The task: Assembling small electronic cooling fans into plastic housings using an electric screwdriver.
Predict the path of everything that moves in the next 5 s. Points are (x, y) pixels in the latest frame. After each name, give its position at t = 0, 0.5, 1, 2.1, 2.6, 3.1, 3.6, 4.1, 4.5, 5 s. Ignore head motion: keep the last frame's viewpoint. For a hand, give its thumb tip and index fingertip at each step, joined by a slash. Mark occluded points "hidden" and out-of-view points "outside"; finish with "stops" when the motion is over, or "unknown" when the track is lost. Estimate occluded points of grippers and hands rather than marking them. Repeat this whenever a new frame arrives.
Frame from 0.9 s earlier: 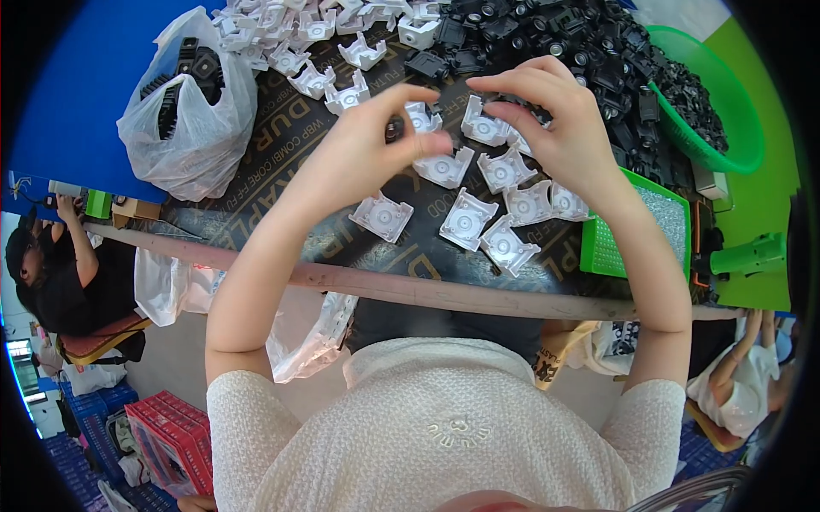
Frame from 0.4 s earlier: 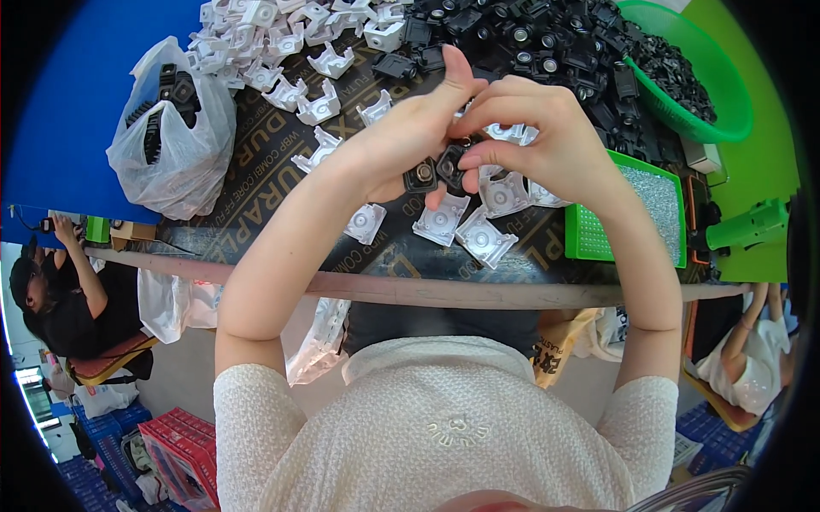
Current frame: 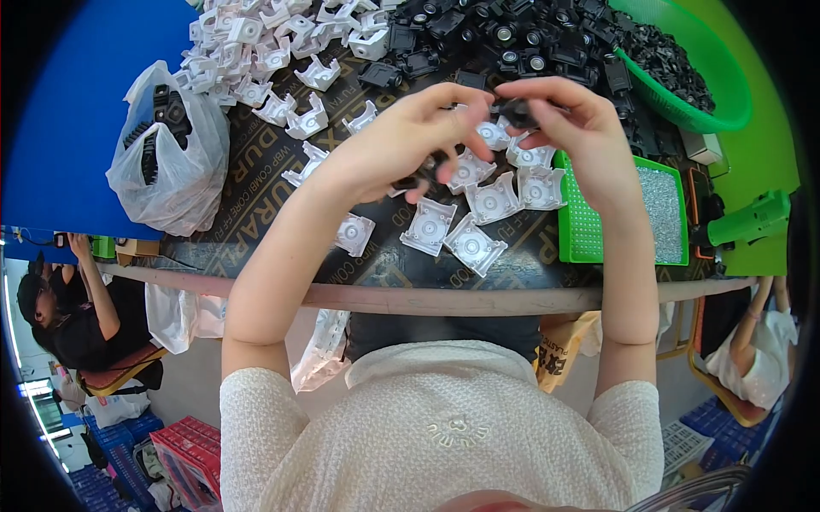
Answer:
small black cooling fan: (515, 115) (534, 104) (504, 129) (437, 136) (435, 133) (435, 133) (435, 133) (435, 133) (435, 133) hidden
small black cooling fan: hidden hidden hidden hidden hidden (466, 154) (499, 168) (490, 172) (486, 167) (494, 169)
small black cooling fan: (413, 178) hidden hidden hidden (400, 179) (448, 175) hidden hidden hidden hidden
white plastic housing: (492, 133) (497, 132) (482, 128) (434, 119) stops
white plastic housing: (529, 151) (529, 151) (529, 151) (529, 151) (529, 151) (529, 151) (529, 151) (529, 151) (489, 131) (489, 133)
left hand: (477, 111)/(493, 115) (464, 165)/(462, 154) (446, 157)/(449, 148) (422, 159)/(411, 151) (437, 96)/(433, 95) (468, 48)/(487, 97) (475, 210)/(472, 166) (473, 209)/(471, 173) (475, 208)/(469, 176) (486, 182)/(479, 135)
right hand: (528, 105)/(504, 88) (535, 106)/(532, 75) (509, 130)/(514, 119) (453, 159)/(457, 155) (463, 130)/(463, 124) (469, 154)/(477, 132) (506, 164)/(514, 151) (498, 171)/(504, 161) (498, 184)/(503, 175) (533, 137)/(536, 128)

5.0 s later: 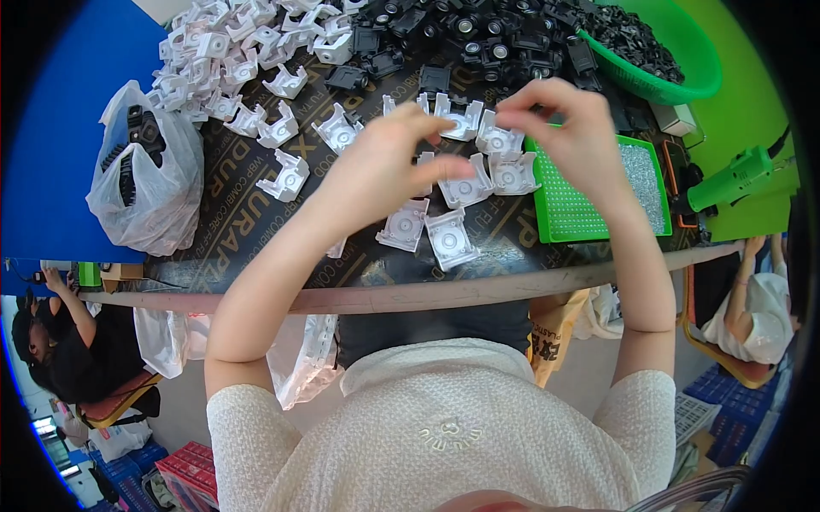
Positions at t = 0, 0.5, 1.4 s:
small black cooling fan: hidden (468, 114) (505, 119)
left hand: (460, 170)/(450, 125) (419, 18)/(474, 59) (480, 151)/(506, 79)
right hand: (503, 122)/(506, 113) (490, 128)/(484, 92) (506, 118)/(513, 107)

